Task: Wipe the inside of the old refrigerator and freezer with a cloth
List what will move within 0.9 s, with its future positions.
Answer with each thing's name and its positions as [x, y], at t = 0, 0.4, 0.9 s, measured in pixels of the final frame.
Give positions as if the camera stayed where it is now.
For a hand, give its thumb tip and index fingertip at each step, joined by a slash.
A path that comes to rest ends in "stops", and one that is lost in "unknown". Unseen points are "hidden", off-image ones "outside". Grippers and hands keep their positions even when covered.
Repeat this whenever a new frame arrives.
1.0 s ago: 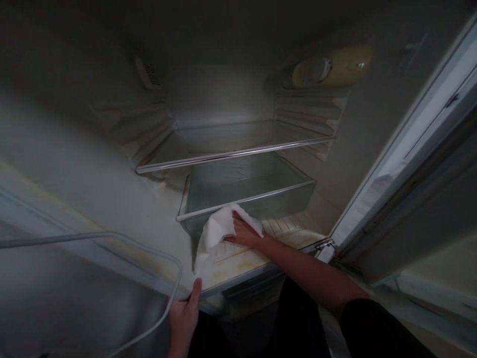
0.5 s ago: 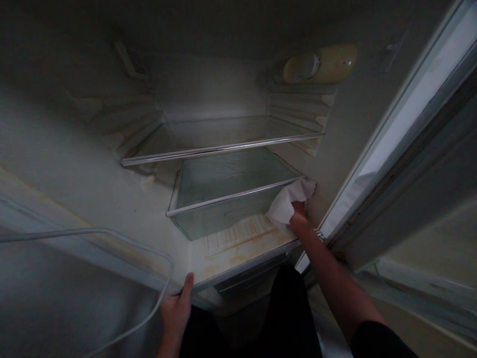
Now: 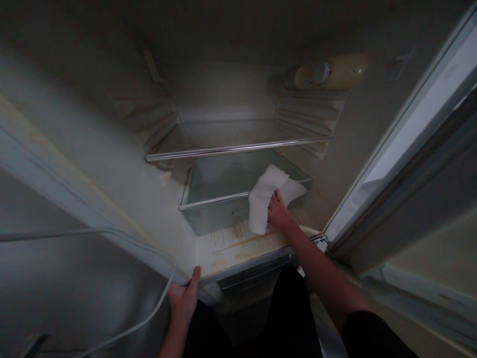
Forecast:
white cleaning cloth: [268, 193] [263, 209] [274, 241]
clear greenish crisper drawer: [240, 201] [236, 210] [230, 225]
left hand: [200, 266]/[193, 262] [200, 266]/[192, 261] [197, 278]/[191, 275]
right hand: [264, 210]/[263, 207] [258, 223]/[257, 226] [272, 241]/[271, 249]

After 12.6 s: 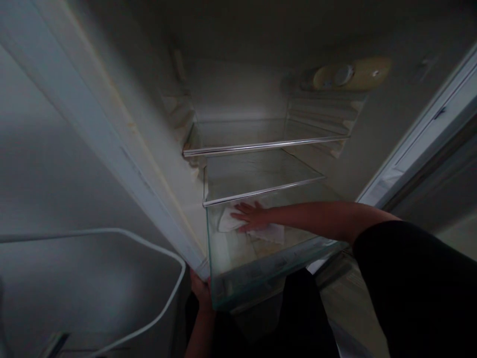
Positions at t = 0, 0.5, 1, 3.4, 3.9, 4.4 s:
white cleaning cloth: [250, 223] [274, 237] [310, 258] [372, 329] outside hidden
clear greenish crisper drawer: [268, 249] [268, 249] [270, 246] [301, 194] stops
refrigerator door with shelves: [451, 219] [451, 219] [451, 219] [451, 219] outside hidden

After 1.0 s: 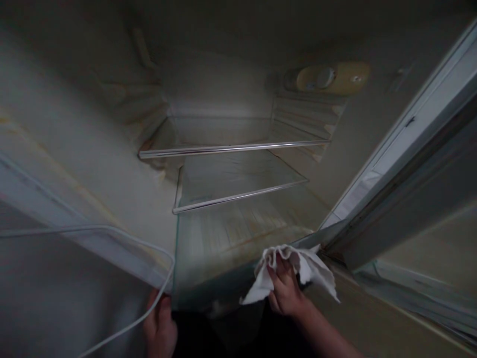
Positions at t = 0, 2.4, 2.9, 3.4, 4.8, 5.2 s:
white cleaning cloth: [289, 266] [346, 336] outside hidden outside outside
clear greenish crisper drawer: [250, 254] [274, 204] stops
refrigerator door with shelves: [429, 254] [429, 254] outside outside outside outside
left hand: [169, 295]/[169, 287] outside [435, 307]/[399, 285] [421, 323]/[380, 295] [408, 324]/[373, 295] [409, 326]/[375, 295]

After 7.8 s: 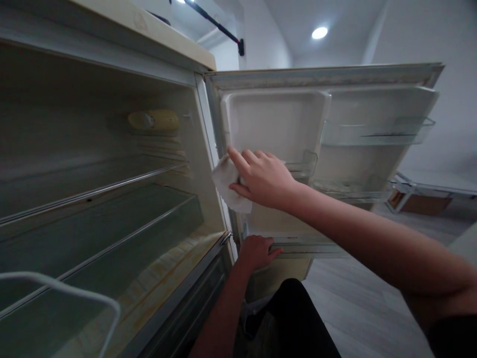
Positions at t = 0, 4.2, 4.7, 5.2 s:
white cleaning cloth: [231, 182] [293, 260] [326, 204] [365, 136]
refrigerator door with shelves: [315, 171] [307, 171] [307, 171] [299, 178]
left hand: [283, 251]/[268, 250] [322, 300]/[322, 276] [311, 264]/[306, 250] [294, 254]/[281, 252]

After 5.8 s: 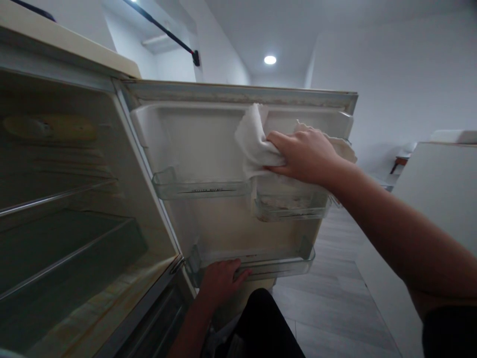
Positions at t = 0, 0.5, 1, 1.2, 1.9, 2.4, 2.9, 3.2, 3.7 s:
white cleaning cloth: [276, 149] [370, 61] [268, 132] [264, 125] [287, 142] [317, 131] [307, 134] [301, 137] hidden
right hand: [267, 166]/[272, 144] [396, 41]/[349, 52] [285, 136]/[268, 138] [285, 124]/[263, 113] [279, 134]/[266, 139] [319, 131]/[312, 133] unknown

